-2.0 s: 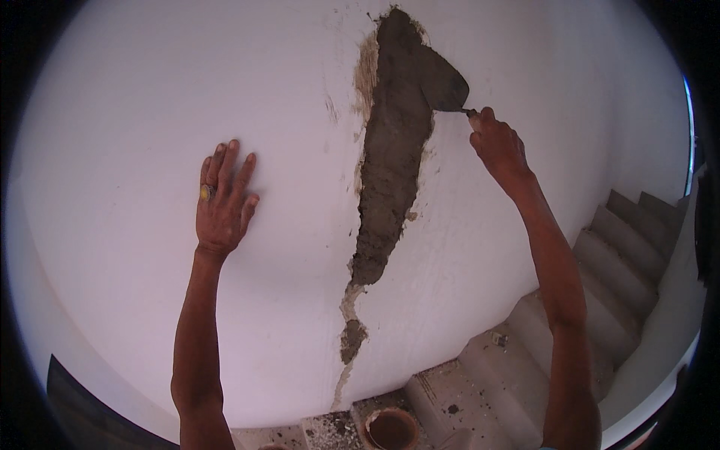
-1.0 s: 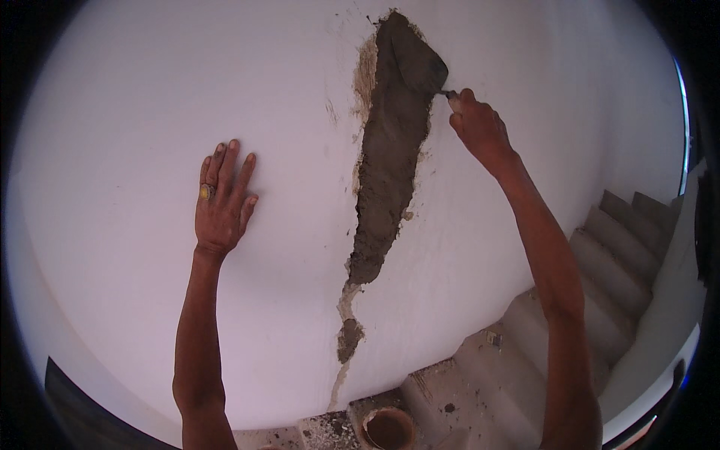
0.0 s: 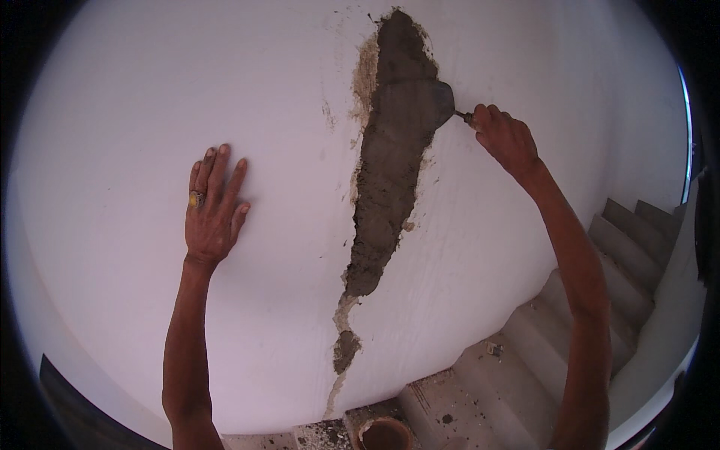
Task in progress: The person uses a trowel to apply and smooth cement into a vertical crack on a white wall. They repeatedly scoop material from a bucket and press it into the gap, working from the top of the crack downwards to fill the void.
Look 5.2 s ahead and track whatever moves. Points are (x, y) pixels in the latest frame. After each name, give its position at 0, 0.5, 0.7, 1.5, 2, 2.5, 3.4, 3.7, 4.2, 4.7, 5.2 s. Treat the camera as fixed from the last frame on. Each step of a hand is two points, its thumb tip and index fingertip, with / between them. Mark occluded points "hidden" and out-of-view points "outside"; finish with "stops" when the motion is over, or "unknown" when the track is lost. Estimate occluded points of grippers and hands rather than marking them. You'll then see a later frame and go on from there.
metal trowel with wooden handle: (434, 106) (437, 87) (442, 60) (428, 133) (430, 76) (438, 102) (431, 112) (418, 122) (400, 169) (433, 119) (435, 82)
right hand: (480, 127)/(484, 119) (480, 109)/(484, 95) (481, 89)/(486, 75) (453, 179)/(458, 173) (441, 105)/(450, 111) (460, 145)/(469, 151) (453, 156)/(458, 162) (432, 165)/(441, 171) (420, 211)/(431, 204) (466, 153)/(474, 144) (463, 123)/(473, 115)

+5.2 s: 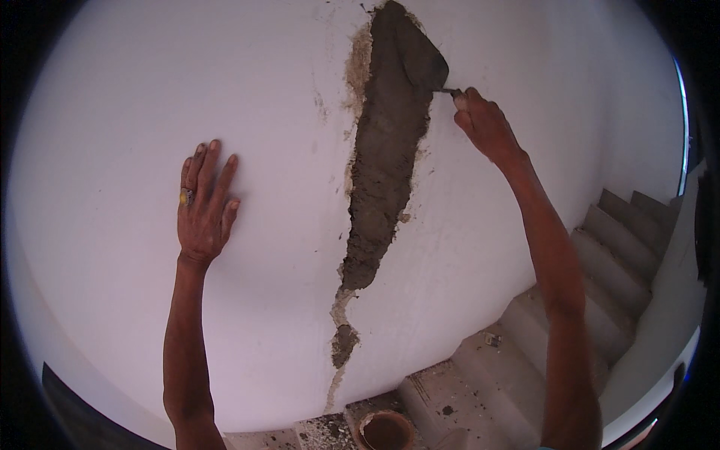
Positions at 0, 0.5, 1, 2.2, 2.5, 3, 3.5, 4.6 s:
metal trowel with wooden handle: (430, 73) (441, 129) (445, 90) (414, 106) (404, 181) (405, 172) (407, 198) (385, 229)
right hand: (458, 114)/(468, 105) (469, 170)/(477, 162) (478, 124)/(486, 118) (433, 145)/(445, 143) (430, 223)/(440, 213) (422, 218)/(434, 209) (429, 247)/(439, 234) (408, 270)/(417, 260)

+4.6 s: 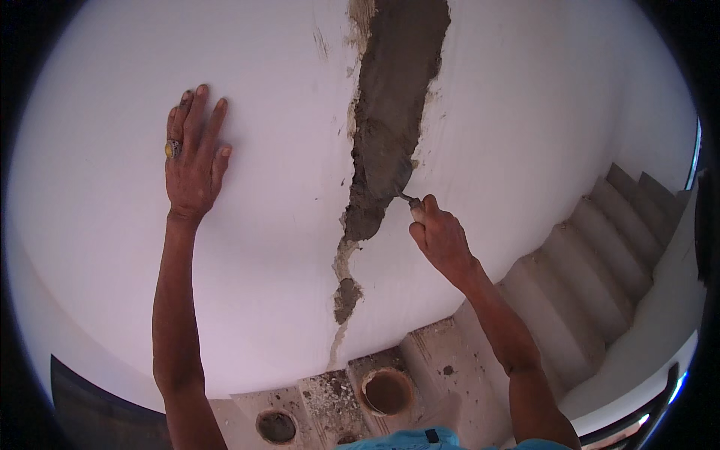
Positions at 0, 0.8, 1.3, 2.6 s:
metal trowel with wooden handle: (390, 177) (369, 207) (398, 200) (378, 221)
right hand: (414, 221)/(424, 211) (374, 249)/(388, 244) (414, 253)/(426, 241) (395, 267)/(405, 256)

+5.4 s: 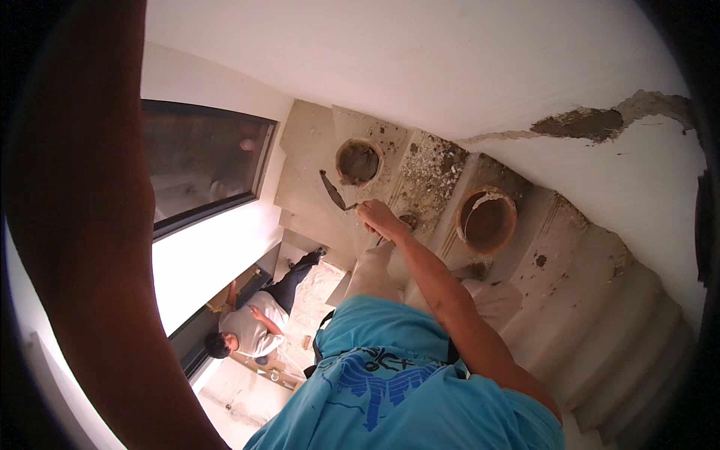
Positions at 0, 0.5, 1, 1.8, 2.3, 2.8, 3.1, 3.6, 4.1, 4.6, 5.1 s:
metal trowel with wooden handle: (338, 198) (354, 192) (448, 184) (646, 89) (609, 98) (630, 113) (642, 122) (635, 111) (645, 121) (653, 133) (655, 138)
right hand: (359, 210)/(365, 220) (369, 217)/(372, 213) (456, 234)/(454, 222) (593, 128)/(606, 130) (564, 148)/(586, 146) (584, 175)/(602, 175) (596, 177)/(606, 181) (594, 180)/(604, 174) (598, 186)/(604, 175) (601, 198)/(606, 177) (600, 204)/(605, 180)

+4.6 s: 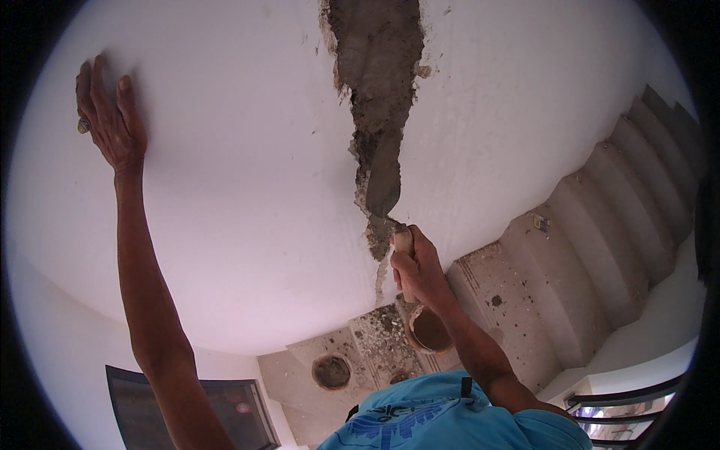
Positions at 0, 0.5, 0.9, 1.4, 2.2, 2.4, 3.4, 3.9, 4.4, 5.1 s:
metal trowel with wooden handle: (384, 197) (383, 200) (375, 203) (372, 202) (390, 196) (375, 251) (392, 170) (380, 191) (405, 175) (381, 192)
right hand: (394, 257)/(394, 244) (393, 260)/(390, 248) (391, 260)/(388, 247) (387, 259)/(384, 247) (406, 260)/(403, 249) (417, 296)/(408, 286) (406, 222)/(419, 213) (387, 240)/(401, 232) (414, 229)/(424, 223) (398, 242)/(409, 231)

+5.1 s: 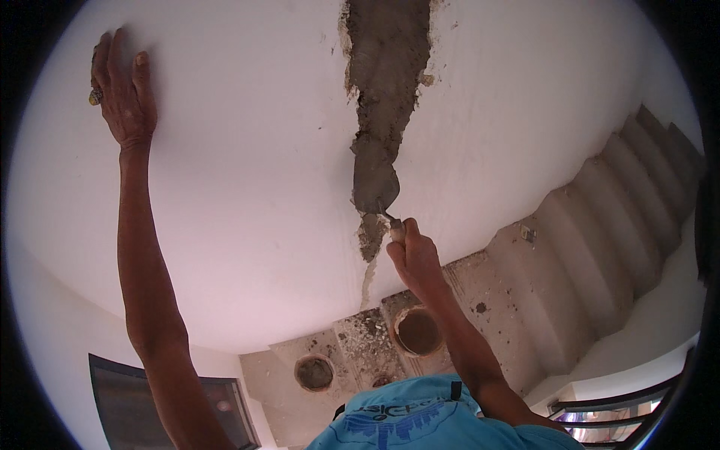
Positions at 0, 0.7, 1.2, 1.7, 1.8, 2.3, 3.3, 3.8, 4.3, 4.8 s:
metal trowel with wooden handle: (377, 192) (372, 181) (386, 155) (378, 194) (380, 197) (391, 134) (414, 115) (397, 167) (430, 78) (420, 118)
right hand: (390, 242)/(402, 232) (384, 232)/(397, 224) (397, 203)/(409, 198) (392, 241)/(404, 230) (400, 242)/(411, 229) (413, 183)/(422, 174) (440, 161)/(448, 156) (420, 212)/(431, 201) (450, 131)/(461, 126) (456, 161)/(465, 153)

